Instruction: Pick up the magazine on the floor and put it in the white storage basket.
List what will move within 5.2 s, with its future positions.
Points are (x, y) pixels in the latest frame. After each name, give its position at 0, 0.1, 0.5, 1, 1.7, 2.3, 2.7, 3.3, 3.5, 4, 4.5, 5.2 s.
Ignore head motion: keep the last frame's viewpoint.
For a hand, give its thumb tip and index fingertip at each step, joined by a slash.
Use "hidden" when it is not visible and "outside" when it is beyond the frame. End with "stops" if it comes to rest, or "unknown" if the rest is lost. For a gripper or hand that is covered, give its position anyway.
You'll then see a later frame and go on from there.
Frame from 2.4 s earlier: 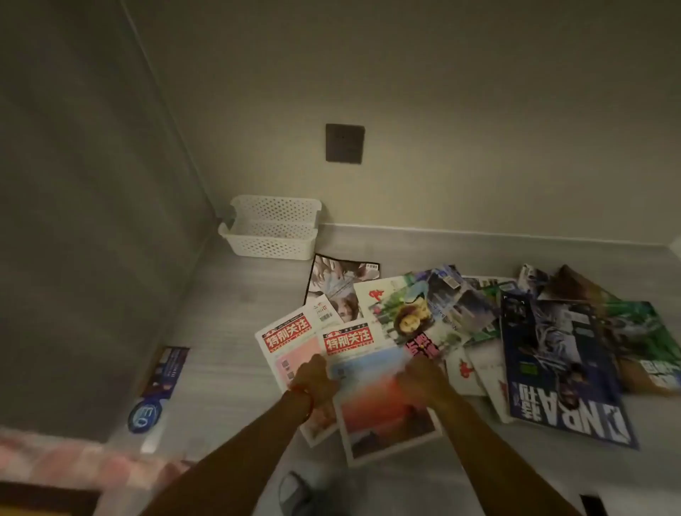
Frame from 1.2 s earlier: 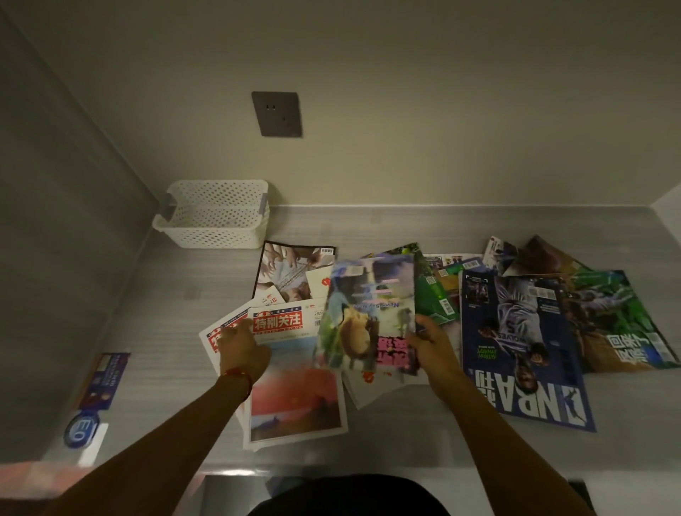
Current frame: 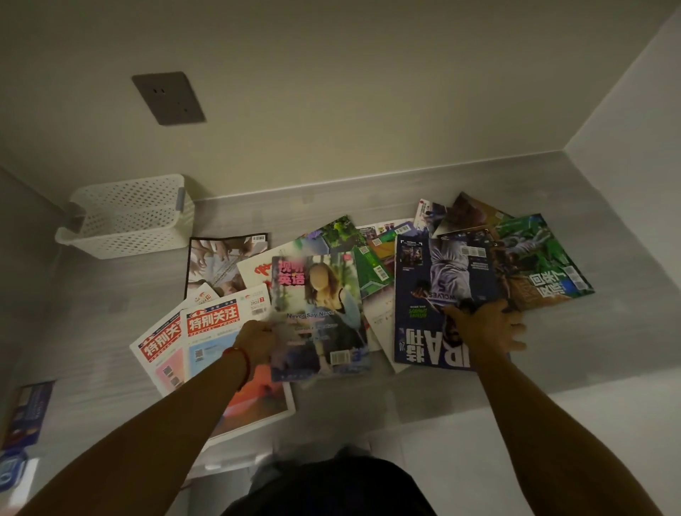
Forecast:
dark blue NBA magazine: (447, 298) (445, 301) (399, 255) (203, 239) (73, 152) (106, 164) (97, 161) stops
white calligraphy magazine with autumn landscape: (383, 314) (383, 314) (383, 314) (383, 314) (383, 314) (383, 314) (383, 314) (383, 314) (406, 297) (432, 248) (259, 207) (57, 150)
left hand: (271, 337)/(280, 337) (278, 329)/(275, 330) (359, 254)/(358, 200) (139, 235)/(155, 218) (16, 152)/(24, 154) (58, 187)/(67, 164) (50, 184)/(48, 176) (285, 326)/(292, 304) (308, 324)/(319, 304) (353, 266)/(369, 235) (220, 194)/(227, 184) outside/(5, 168)
right hand: (447, 312)/(504, 308) (459, 316)/(508, 314) (424, 250)/(425, 239) (267, 176)/(299, 157) (109, 128)/(121, 132) (145, 150)/(156, 150) (178, 202)/(170, 201) (409, 297)/(430, 285) (418, 306)/(452, 286) (468, 237)/(464, 226) (333, 130)/(352, 80) (109, 144)/(117, 148)

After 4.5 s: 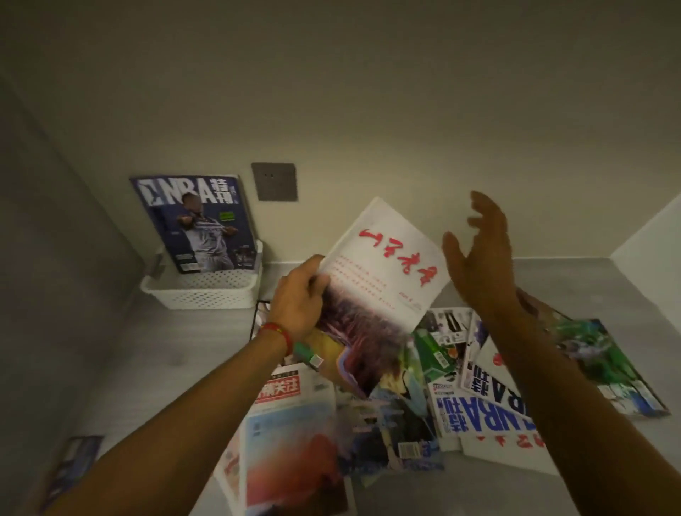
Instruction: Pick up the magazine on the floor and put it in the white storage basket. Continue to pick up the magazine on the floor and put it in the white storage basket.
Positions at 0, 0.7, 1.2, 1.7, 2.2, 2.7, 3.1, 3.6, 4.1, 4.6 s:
white calligraphy magazine with autumn landscape: (367, 295) (195, 218) (222, 235) (213, 226) stops
white NBA magazine with several players: (468, 388) (468, 388) (468, 388) (468, 388) (468, 388) (468, 388) (471, 377) (476, 380) (514, 409) (616, 466)
left hand: (324, 275)/(331, 266) (121, 224)/(129, 224) (159, 230)/(168, 235) (155, 252)/(158, 245) (319, 369)/(334, 350) (406, 417)/(427, 392) (416, 437)/(442, 406) (420, 439)/(443, 407) (444, 415)/(462, 395) (564, 418)/(586, 381)
right hand: (443, 235)/(466, 199) (224, 215)/(228, 219) (246, 232)/(246, 237) (253, 251)/(251, 238) (445, 360)/(441, 366) (483, 415)/(522, 407) (507, 414)/(535, 418) (522, 409)/(527, 418) (560, 437)/(564, 435) (641, 412)/(622, 403)

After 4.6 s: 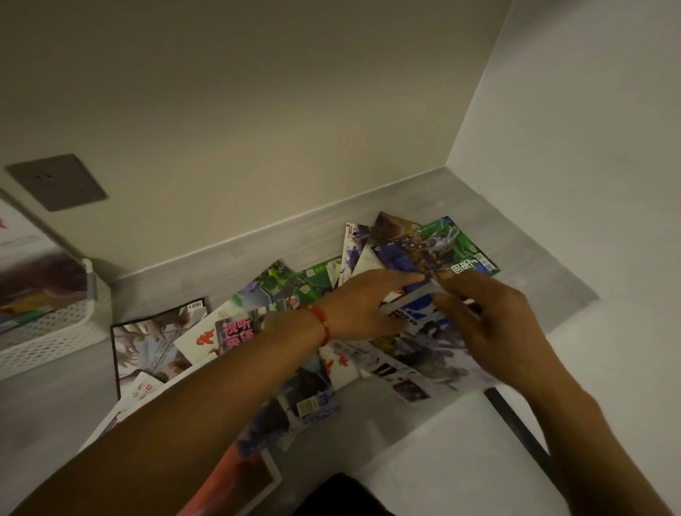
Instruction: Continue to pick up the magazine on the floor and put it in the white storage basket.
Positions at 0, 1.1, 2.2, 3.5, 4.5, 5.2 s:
white NBA magazine with several players: (420, 346) outside outside (12, 287) stops
NBA magazine with green and brown court: (438, 251) (438, 251) (438, 251) (415, 257) (222, 290) outside
left hand: (407, 317)/(418, 279) outside outside (341, 287)/(358, 272) (149, 293)/(151, 275) outside
right hand: (440, 292)/(430, 290) outside (134, 292)/(126, 287) (442, 276)/(445, 265) (274, 252)/(263, 245) outside

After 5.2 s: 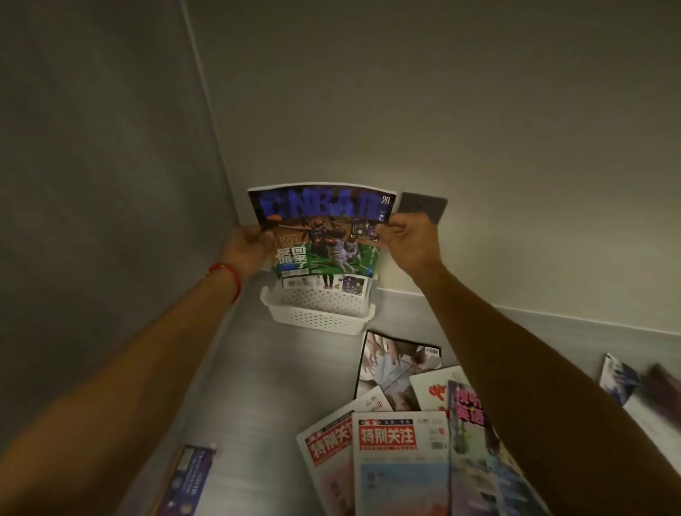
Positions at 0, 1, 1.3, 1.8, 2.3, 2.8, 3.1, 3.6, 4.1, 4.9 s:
NBA magazine with green and brown court: (322, 230) (325, 246) (322, 245) (322, 245) (322, 245) (322, 245) (322, 245) (322, 245) hidden hidden
white calligraphy magazine with autumn landscape: (658, 402) (658, 402) outside outside (649, 415) (438, 339) (362, 276) (328, 235) (326, 247) (313, 241)
white NBA magazine with large 3: (617, 378) (617, 378) (617, 378) (617, 378) (617, 378) (617, 378) (617, 378) (617, 378) (617, 378) (664, 441)
left hand: (269, 240)/(273, 244) (345, 308)/(353, 295) (507, 416)/(515, 394) (579, 465)/(588, 435) (661, 399)/(673, 352) (415, 317)/(416, 304) (317, 258)/(326, 251) (276, 230)/(280, 225) (280, 259)/(272, 243) (536, 439)/(546, 437)
right hand: (378, 228)/(377, 233) (464, 352)/(455, 348) (656, 454)/(661, 458) outside outside (509, 337)/(500, 332) (418, 285)/(421, 273) (378, 237)/(375, 245) (369, 266)/(374, 250) (647, 466)/(676, 476)

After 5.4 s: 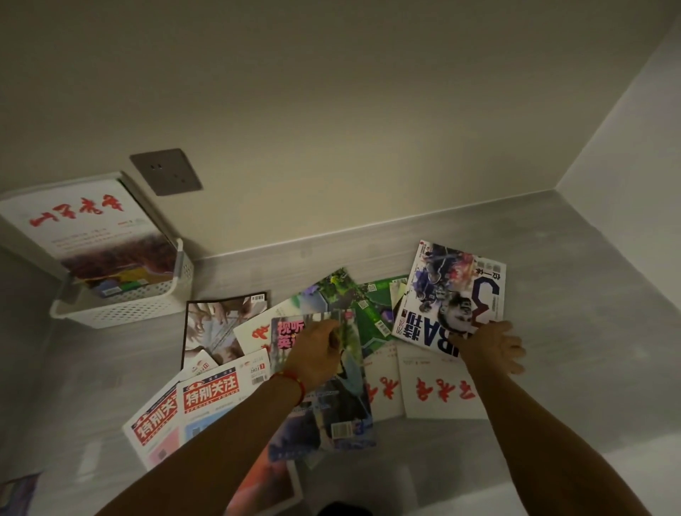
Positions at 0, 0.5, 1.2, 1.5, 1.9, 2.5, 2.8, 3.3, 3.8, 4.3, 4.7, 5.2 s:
white NBA magazine with large 3: (452, 300) (427, 258) (123, 277) (60, 230) (92, 241) stops
white calligraphy magazine with autumn landscape: (442, 378) (442, 378) (442, 378) (442, 378) (442, 378) (442, 378) (442, 378) (437, 341) (345, 269) (151, 272) (42, 314) (18, 327)
left hand: (333, 346)/(341, 347) (329, 311)/(342, 277) (72, 282)/(72, 268) outside/(6, 247) (26, 251)/(38, 254) (88, 297)/(90, 275) (230, 350)/(243, 328) (325, 349)/(338, 344) (315, 258)/(315, 265) (159, 318)/(168, 329) (96, 356)/(103, 360) (74, 380)/(83, 379)
right hand: (449, 340)/(509, 332) (468, 264)/(464, 245) (184, 263)/(199, 239) (106, 224)/(117, 219) (128, 226)/(136, 228) (238, 281)/(236, 272) (391, 321)/(414, 313) (481, 345)/(486, 337) (386, 215)/(380, 190) (251, 320)/(241, 313) (159, 331)/(161, 317) (94, 354)/(78, 323)

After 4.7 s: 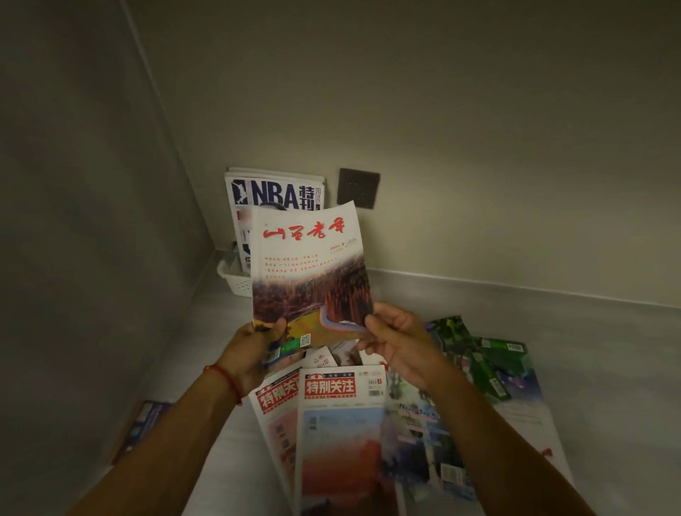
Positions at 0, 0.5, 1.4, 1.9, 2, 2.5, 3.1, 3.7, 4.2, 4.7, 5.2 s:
white calligraphy magazine with autumn landscape: (310, 279) (293, 284) (268, 216) (292, 223) (293, 230) (285, 236) (254, 221) stops
white calligraphy magazine with green lotus cover: (452, 346) (452, 346) (452, 346) (452, 346) (452, 346) (452, 346) (452, 346) (450, 342) (442, 271) (316, 233) (289, 223)
left hand: (285, 322)/(296, 328) (255, 336)/(265, 337) (225, 253)/(223, 268) (238, 231)/(242, 231) (242, 234)/(245, 241) (245, 258)/(250, 245) (410, 418)/(415, 390) (398, 448)/(406, 418) (465, 312)/(458, 307) (269, 243)/(276, 217) (232, 216)/(235, 211)
right hand: (362, 322)/(354, 309) (306, 322)/(300, 292) (291, 226)/(294, 210) (310, 224)/(315, 214) (313, 229)/(316, 222) (335, 263)/(335, 255) (512, 406)/(515, 401) (535, 351)/(535, 345) (505, 325)/(516, 312) (353, 262)/(382, 235) (307, 217)/(313, 215)

